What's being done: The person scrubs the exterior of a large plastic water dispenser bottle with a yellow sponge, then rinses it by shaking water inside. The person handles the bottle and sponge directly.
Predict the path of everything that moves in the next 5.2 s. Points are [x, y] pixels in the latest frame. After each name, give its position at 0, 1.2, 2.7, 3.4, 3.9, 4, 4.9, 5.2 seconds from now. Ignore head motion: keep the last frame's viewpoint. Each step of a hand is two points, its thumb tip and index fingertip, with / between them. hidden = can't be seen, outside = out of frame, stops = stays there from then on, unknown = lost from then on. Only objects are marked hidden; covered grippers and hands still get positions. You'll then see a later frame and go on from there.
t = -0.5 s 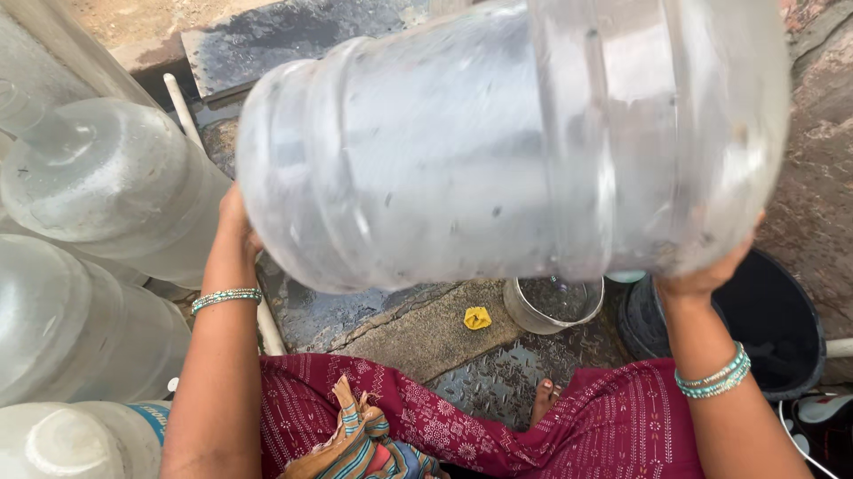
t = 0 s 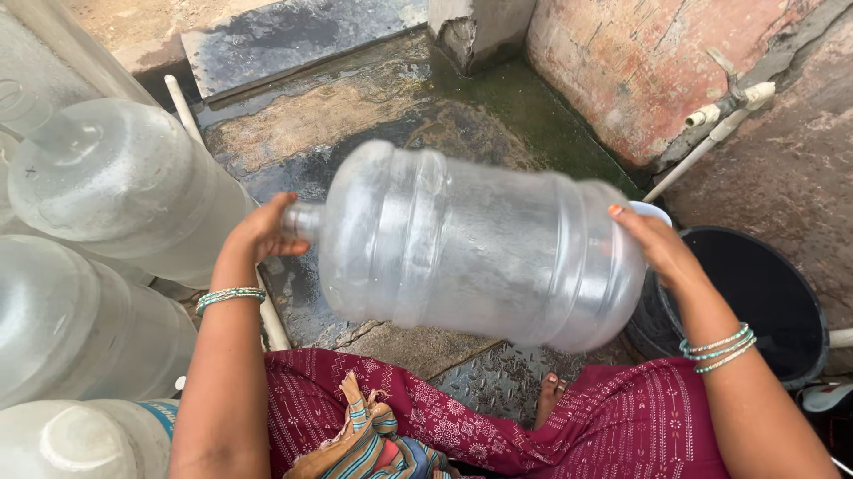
large clear plastic water bottle: [473, 249] [487, 167] [542, 172] [487, 183] [519, 154] [496, 163] [531, 153] [483, 218]
left hand: [293, 194]/[305, 214] [182, 144]/[259, 159] [246, 163]/[243, 162] [262, 178]/[268, 177] [229, 158]/[244, 162] [238, 157]/[265, 170] [209, 152]/[213, 155] [255, 168]/[274, 183]
right hand: [618, 214]/[609, 224] [663, 193]/[659, 162] [701, 210]/[664, 182] [669, 211]/[658, 179] [741, 192]/[685, 162] [727, 189]/[666, 165] [719, 201]/[689, 154] [668, 191]/[636, 183]

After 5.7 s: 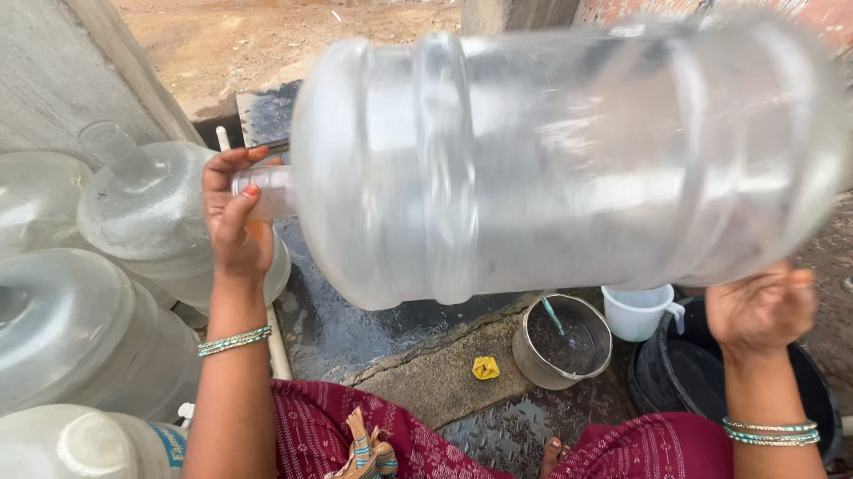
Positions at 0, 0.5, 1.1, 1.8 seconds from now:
large clear plastic water bottle: [553, 160] [517, 210] [540, 183] [475, 289]
left hand: [257, 196]/[252, 170] [274, 183]/[288, 192] [256, 213]/[251, 179] [329, 209]/[314, 221]
right hand: [777, 286]/[736, 219] [720, 251]/[672, 222] [790, 277]/[745, 227] [599, 256]/[592, 270]

